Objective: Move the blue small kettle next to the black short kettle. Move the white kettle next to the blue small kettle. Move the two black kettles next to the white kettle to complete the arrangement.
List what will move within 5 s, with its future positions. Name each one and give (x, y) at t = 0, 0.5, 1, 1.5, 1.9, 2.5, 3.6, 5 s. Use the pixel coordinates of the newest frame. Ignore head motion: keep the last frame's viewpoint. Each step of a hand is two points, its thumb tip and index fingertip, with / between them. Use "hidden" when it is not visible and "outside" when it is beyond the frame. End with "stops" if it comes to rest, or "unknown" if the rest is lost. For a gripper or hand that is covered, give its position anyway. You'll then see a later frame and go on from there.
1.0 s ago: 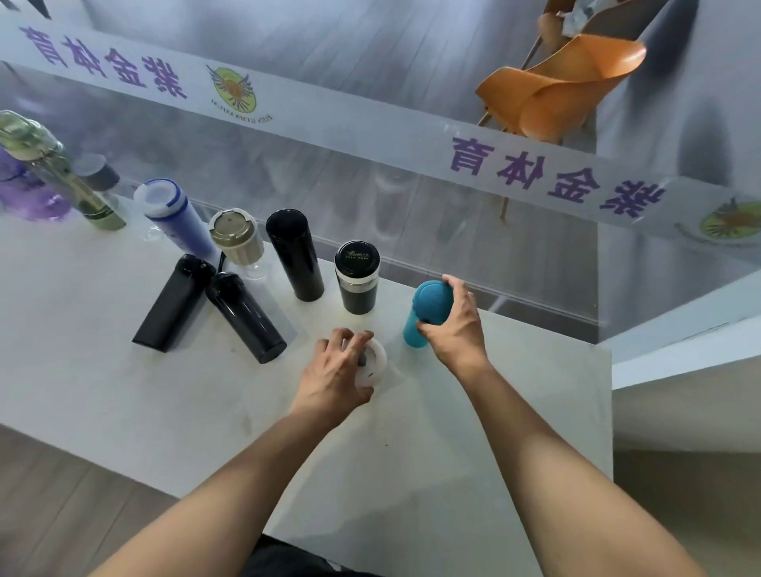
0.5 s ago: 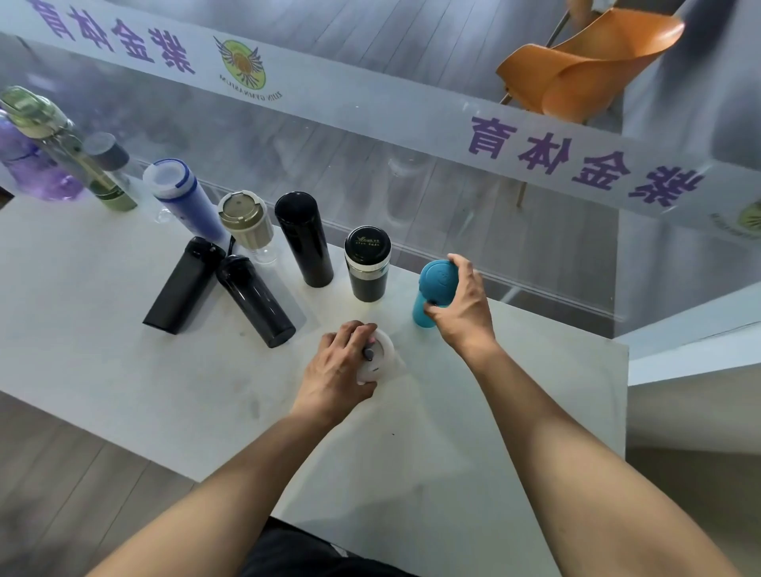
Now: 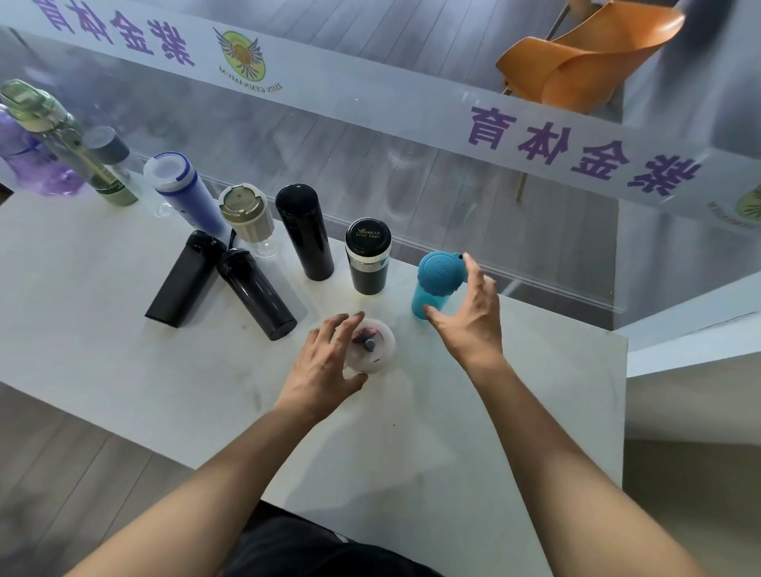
white bottle with loop lid: (369, 345) (360, 349) (418, 354) (491, 322) (496, 311) stops
black bottle with strap: (257, 294) (257, 294) (257, 294) (257, 294) (257, 294) (257, 294) (248, 276) (412, 369)
black flip-top flask: (185, 278) (185, 278) (185, 278) (185, 278) (185, 278) (185, 278) (196, 260) (299, 330)
left hand: (364, 378)/(358, 315) (331, 391)/(322, 337) (363, 387)/(357, 339) (395, 379)/(393, 336) (390, 374)/(389, 332) (313, 372)/(315, 330) (200, 270)/(183, 238) (305, 349)/(310, 294)
right hand: (428, 311)/(469, 262) (357, 376)/(374, 309) (410, 382)/(438, 329) (479, 344)/(507, 305) (485, 327)/(517, 287) (445, 324)/(476, 291) (224, 284)/(255, 258) (382, 373)/(438, 350)

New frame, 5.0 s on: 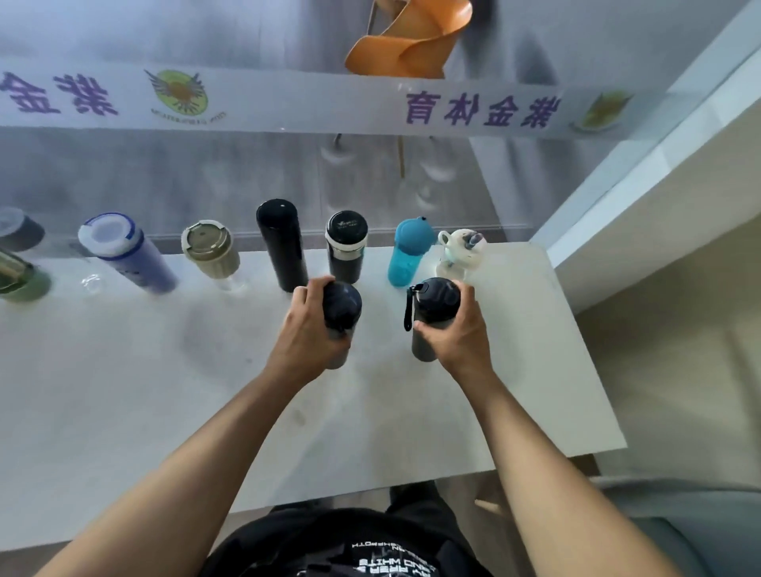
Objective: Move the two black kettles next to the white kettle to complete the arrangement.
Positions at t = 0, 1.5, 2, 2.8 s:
black bottle with strap: (433, 315) (519, 246) stops
black flip-top flask: (340, 319) (503, 292) (556, 291) (563, 247)
left hand: (357, 330)/(340, 283) (519, 312)/(503, 266) (578, 293)/(578, 246) (541, 249)/(551, 211)
right hand: (419, 324)/(452, 287) (528, 320)/(539, 279) (549, 309)/(565, 285) (552, 265)/(568, 247)

